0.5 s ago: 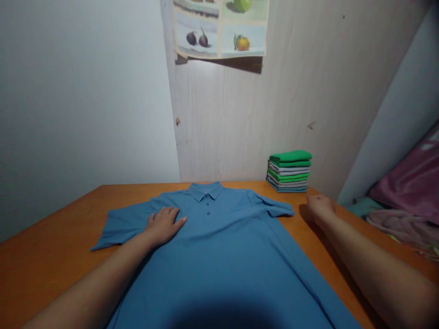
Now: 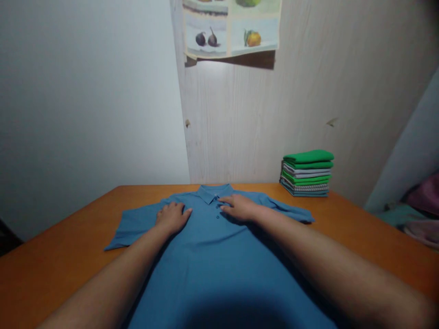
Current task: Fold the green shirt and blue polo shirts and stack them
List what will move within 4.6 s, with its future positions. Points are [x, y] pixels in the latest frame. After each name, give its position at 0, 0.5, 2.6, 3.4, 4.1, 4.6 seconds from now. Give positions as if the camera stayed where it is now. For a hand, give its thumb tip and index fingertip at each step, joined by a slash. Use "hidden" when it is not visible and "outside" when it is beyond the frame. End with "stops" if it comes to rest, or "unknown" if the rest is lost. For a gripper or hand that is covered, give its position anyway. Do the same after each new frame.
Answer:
blue polo shirt: [221, 258] [220, 249] hidden [237, 271] [233, 267] [239, 288]
left hand: [192, 209]/[185, 208] [199, 199]/[193, 195] [243, 227]/[240, 217] [183, 238]/[180, 233] [147, 293]/[149, 273] outside
right hand: [222, 210]/[220, 202] [220, 200]/[229, 191] unknown

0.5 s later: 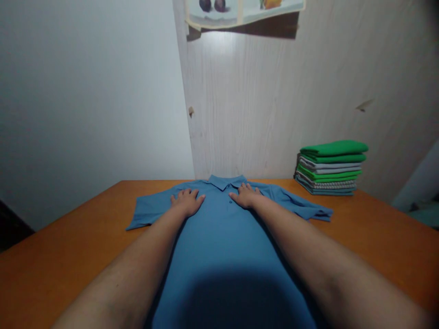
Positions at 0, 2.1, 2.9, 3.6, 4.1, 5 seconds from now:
blue polo shirt: [228, 249] hidden [245, 266] [241, 255] [245, 267] [253, 281]
left hand: [205, 195]/[198, 191] [255, 229]/[250, 217] [187, 241]/[184, 234] [145, 310]/[150, 281] outside outside

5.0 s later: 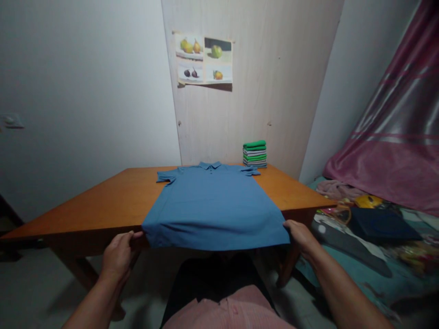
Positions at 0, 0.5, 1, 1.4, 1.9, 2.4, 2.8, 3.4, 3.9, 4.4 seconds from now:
left hand: [134, 231]/[138, 234] [151, 228]/[157, 231] [138, 227]/[137, 240] [139, 243]/[132, 254] [187, 208]/[180, 200] [187, 210]/[182, 204] [202, 188]/[199, 189] [198, 175]/[195, 176] [196, 171]/[194, 172] [201, 167]/[198, 166]
right hand: [283, 222]/[285, 229] [273, 223]/[272, 226] [283, 222]/[280, 227] [286, 221]/[289, 234] [243, 203]/[247, 196] [248, 205]/[250, 200] [221, 191]/[220, 186] [224, 187]/[223, 182] stops

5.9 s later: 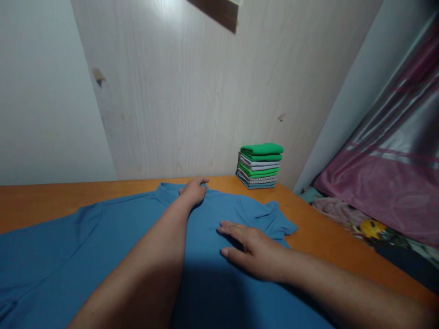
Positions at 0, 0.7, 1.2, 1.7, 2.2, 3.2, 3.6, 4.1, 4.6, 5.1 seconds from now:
blue polo shirt: [192, 265] [198, 261] [198, 261] [198, 263] [197, 259] stops
left hand: [205, 187]/[208, 182] [205, 188]/[207, 184] [204, 187]/[208, 183] [219, 186]/[220, 185] [226, 200]/[227, 198] [228, 199]/[227, 196] stops
right hand: [224, 254]/[216, 230] [242, 214]/[236, 212] [240, 196]/[242, 198] [263, 189]/[264, 194] [269, 200]/[269, 201] [282, 191]/[286, 194] [279, 218]/[292, 223] [301, 242]/[304, 237] [277, 210]/[281, 209] [276, 203]/[279, 203]

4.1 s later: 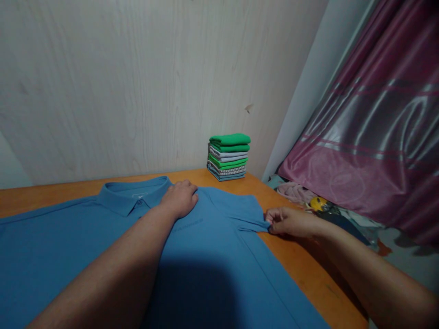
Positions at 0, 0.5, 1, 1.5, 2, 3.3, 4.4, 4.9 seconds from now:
left hand: [198, 195]/[197, 191] [198, 195]/[198, 192] [199, 195]/[198, 192] [199, 195]/[198, 192] [208, 194]/[210, 192] [214, 201]/[213, 194] [219, 204]/[214, 192] [218, 204]/[214, 193]
right hand: [267, 227]/[270, 222] [246, 200]/[250, 198] [246, 193]/[249, 193] [210, 204]/[209, 193] [254, 186]/[255, 190] [252, 191]/[254, 193] [249, 206]/[254, 205] [258, 211]/[263, 209]

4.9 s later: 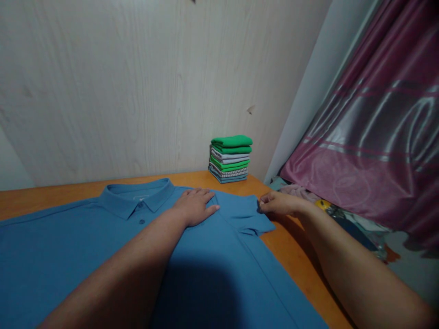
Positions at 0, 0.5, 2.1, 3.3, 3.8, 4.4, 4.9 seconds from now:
blue polo shirt: [169, 267] [169, 267] [176, 267] [159, 272] [157, 282] stops
left hand: [220, 207]/[215, 195] [220, 207]/[216, 194] [182, 167]/[191, 172] [165, 188]/[170, 186] [172, 190]/[173, 189] [163, 186]/[156, 174] [85, 224]/[87, 212]
right hand: [260, 214]/[266, 212] [239, 198]/[236, 185] unknown

